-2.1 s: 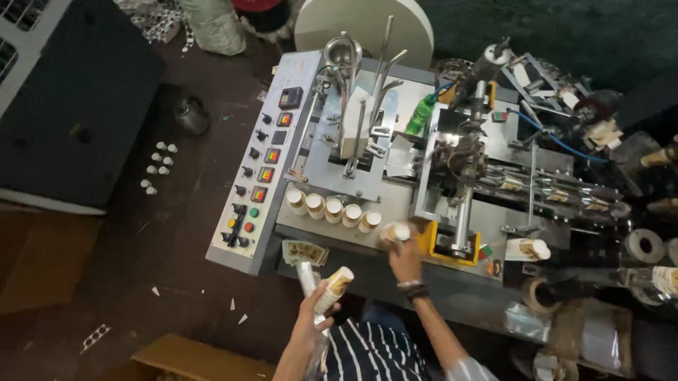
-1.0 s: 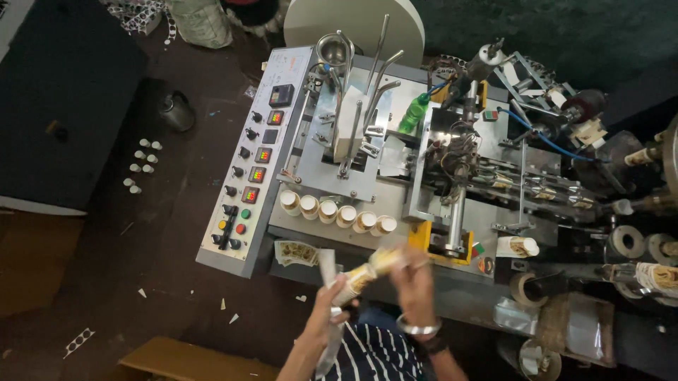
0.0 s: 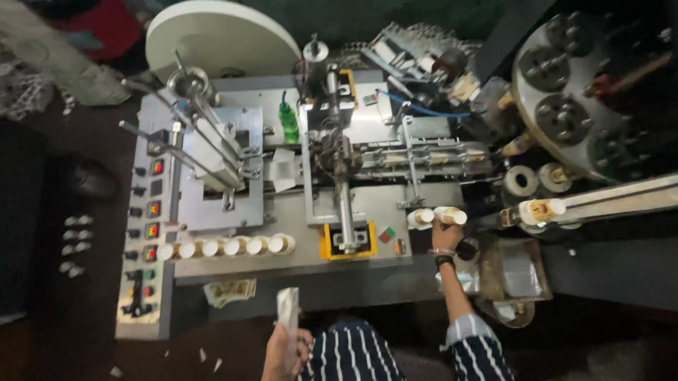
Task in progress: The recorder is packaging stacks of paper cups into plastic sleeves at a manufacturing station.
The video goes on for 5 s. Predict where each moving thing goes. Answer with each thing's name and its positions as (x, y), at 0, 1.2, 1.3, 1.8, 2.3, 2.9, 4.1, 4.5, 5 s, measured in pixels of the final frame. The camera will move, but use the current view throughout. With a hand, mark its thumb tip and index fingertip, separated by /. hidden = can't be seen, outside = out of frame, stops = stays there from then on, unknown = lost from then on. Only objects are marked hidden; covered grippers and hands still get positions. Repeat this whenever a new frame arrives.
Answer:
bundle of clear plastic sleeves: (288, 320) (307, 354) (274, 344) (283, 352) (302, 352) (297, 312) hidden (286, 366) (289, 362)
stack of paper cups: (281, 244) (281, 244) (281, 244) (281, 244) (281, 244) (285, 285) hidden hidden hidden
stack of paper cups: (450, 217) (429, 242) stops
clear plastic sleeve: hidden (335, 310) (317, 299) (311, 349) outside (296, 282) hidden hidden hidden
left hand: (285, 322)/(297, 311) (322, 373)/(316, 344) (300, 346)/(302, 337) (297, 343)/(303, 340) (317, 352)/(316, 357) (292, 294)/(295, 294) unknown
right hand: (433, 215)/(449, 213) (354, 276)/(351, 274) (362, 271)/(347, 272) (323, 316)/(325, 326) (320, 356)/(316, 358) (298, 275)/(294, 265) (323, 341)/(312, 347) (299, 347)/(297, 335) (323, 320)/(319, 325)

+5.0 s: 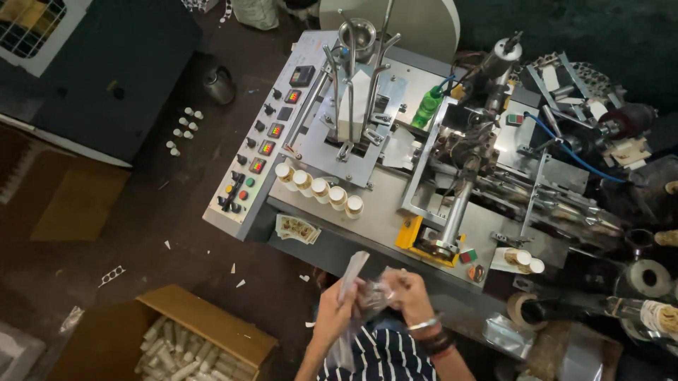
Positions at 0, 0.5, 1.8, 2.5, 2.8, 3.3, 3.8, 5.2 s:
bundle of clear plastic sleeves: (345, 300) (342, 294) (345, 270) (331, 286) (234, 367) (334, 300) (334, 284) (321, 242)
stack of paper cups: (354, 206) (354, 206) (355, 257) (327, 336) hidden hidden hidden hidden
stack of paper cups: (337, 198) (337, 198) (337, 198) (337, 198) (337, 198) (337, 198) (337, 198) (339, 216)
clear plastic sleeve: (373, 296) (364, 300) (356, 257) (328, 336) hidden hidden hidden hidden
clear plastic sleeve: hidden hidden hidden hidden hidden (357, 279) (366, 296) (341, 219)
left hand: (356, 287)/(361, 286) (355, 285)/(360, 284) (348, 254)/(353, 256) (342, 297)/(348, 291) (242, 373)/(237, 361) (350, 305)/(341, 285) (351, 280)/(358, 285) (331, 226)/(334, 226)
right hand: (388, 282)/(381, 283) (377, 276)/(374, 282) (365, 242)/(363, 237) (345, 294)/(340, 284) (347, 297)/(341, 301) (350, 289)/(350, 288) (389, 269)/(380, 280) (345, 208)/(347, 201)

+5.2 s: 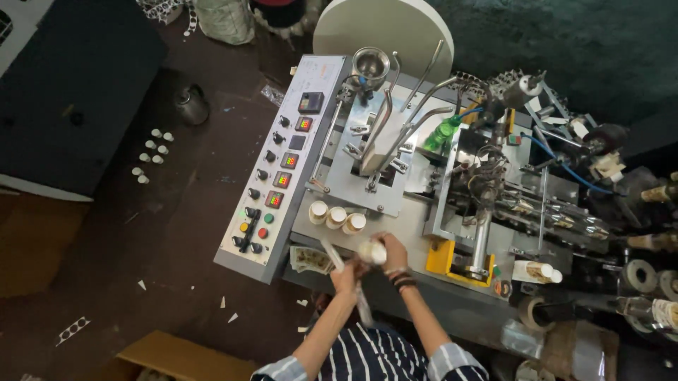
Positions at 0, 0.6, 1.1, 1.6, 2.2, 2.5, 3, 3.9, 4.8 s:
bundle of clear plastic sleeves: (347, 279) (329, 307) hidden hidden (322, 339) (326, 326) (326, 313) (317, 327) (292, 319)
stack of paper cups: (372, 253) (354, 333) hidden hidden hidden hidden hidden hidden hidden
stack of paper cups: (552, 276) (552, 276) (552, 276) (550, 262) (528, 288) (502, 309) (418, 314) (364, 303) (321, 299)
stack of paper cups: hidden hidden hidden hidden hidden hidden hidden (407, 261) (375, 237)
clear plastic sleeve: (370, 254) (346, 322) hidden hidden hidden hidden hidden hidden hidden
left hand: (356, 261)/(358, 261) (353, 297)/(355, 299) unknown
right hand: (377, 244)/(378, 236) (377, 279)/(368, 282) (429, 304)/(425, 296) (538, 255)/(549, 254) (515, 285)/(531, 287) (483, 304)/(497, 301) (390, 315)/(396, 302) (392, 283)/(389, 274) (373, 242)/(386, 227)

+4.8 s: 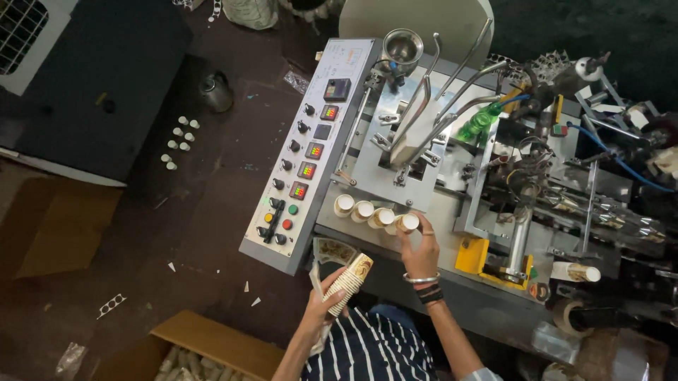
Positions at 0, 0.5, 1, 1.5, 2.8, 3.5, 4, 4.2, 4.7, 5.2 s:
bundle of clear plastic sleeves: (319, 302) (326, 300) (355, 299) (364, 331) (355, 309) (357, 304) (356, 289) (362, 278) (331, 256) (344, 255)
stack of paper cups: (349, 284) (357, 277) (398, 297) (413, 312) (405, 307) (429, 236) (425, 210) stops
left hand: (344, 293)/(344, 270) (352, 286)/(354, 261) (378, 294)/(388, 278) (394, 324)/(400, 289) (364, 285)/(386, 292) (369, 289)/(368, 279) (361, 286)/(367, 283) (365, 283)/(367, 285) (352, 265)/(355, 266) (360, 270)/(365, 269)
right hand: (401, 229)/(415, 214) (415, 231)/(430, 213) (429, 272)/(419, 258) (417, 294)/(411, 280) (401, 305)/(411, 279) (408, 236)/(425, 223) (412, 264)/(420, 251) (450, 292)/(450, 285) outside outside

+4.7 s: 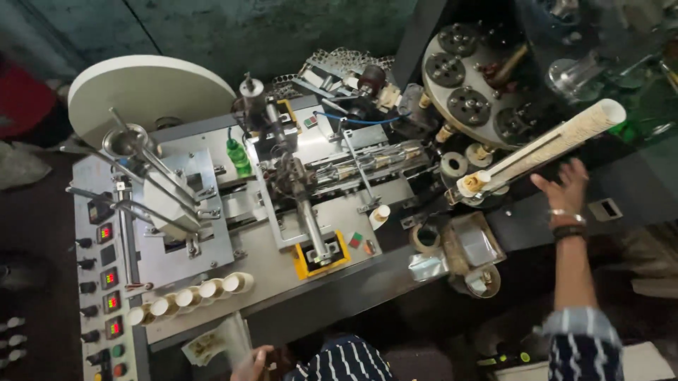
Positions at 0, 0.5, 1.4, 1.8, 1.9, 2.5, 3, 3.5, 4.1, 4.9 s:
bundle of clear plastic sleeves: (239, 347) (236, 343) (212, 292) (160, 331) (160, 330) (170, 314) (284, 361) (288, 363) (241, 370) (237, 370)
long stack of paper cups: (551, 146) (623, 103) (276, 333) (235, 349) (236, 349) (260, 333) (330, 312) (299, 341) (247, 378) (243, 367)
stack of paper cups: hidden hidden hidden hidden hidden hidden hidden hidden (268, 275) (237, 285)
left hand: (266, 341)/(270, 340) (261, 345)/(267, 341) (236, 302)/(248, 284) (181, 335)/(200, 315) (182, 333)/(200, 314) (188, 318)/(210, 298) outside/(298, 351) outside/(306, 352) outside/(259, 356) (252, 374)/(258, 348)
right hand: (534, 177)/(570, 157) (578, 127)/(595, 116) (396, 251)/(398, 251) (420, 216)/(443, 208) (418, 218)/(445, 208) (324, 375)/(296, 340) (345, 256)/(345, 236) (304, 306)/(299, 292) (289, 276)/(300, 252) (287, 275)/(293, 251)

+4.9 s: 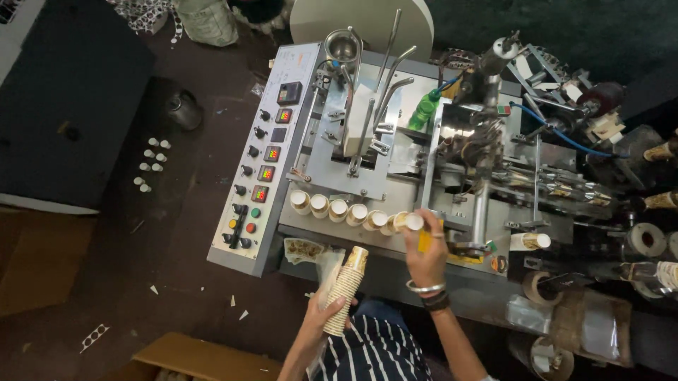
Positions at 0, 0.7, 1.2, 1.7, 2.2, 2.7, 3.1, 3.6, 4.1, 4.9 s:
bundle of clear plastic sleeves: (327, 288) (359, 299) (328, 303) (358, 292) (360, 276) (380, 288) (411, 313) (378, 302) (376, 302) (368, 264)
long stack of paper cups: (345, 290) (397, 281) (346, 284) (389, 290) (539, 243) (516, 230) stops
stack of paper cups: hidden hidden (425, 234) (432, 235) (432, 235) (432, 235) (432, 235) (432, 235) (432, 235) (390, 243)
clear plastic sleeve: hidden hidden hidden hidden hidden hidden (415, 289) (430, 278) (368, 300) (383, 244)
left hand: (343, 298)/(346, 278) (366, 285)/(382, 291) (333, 279)/(348, 279) (369, 284)/(379, 274) (349, 267)/(373, 264) (383, 291)/(384, 296) (422, 311)/(420, 304) (400, 312)/(397, 294) (391, 286)/(396, 286) (377, 235)/(379, 233)
right hand: (403, 231)/(419, 212) (389, 291)/(395, 271) (404, 238)/(425, 222) (405, 282)/(403, 257) (516, 240)/(546, 233) (500, 227)/(541, 225) (429, 282)/(429, 270) (460, 255)/(455, 253) (404, 273)/(397, 272) (396, 218)/(395, 214)

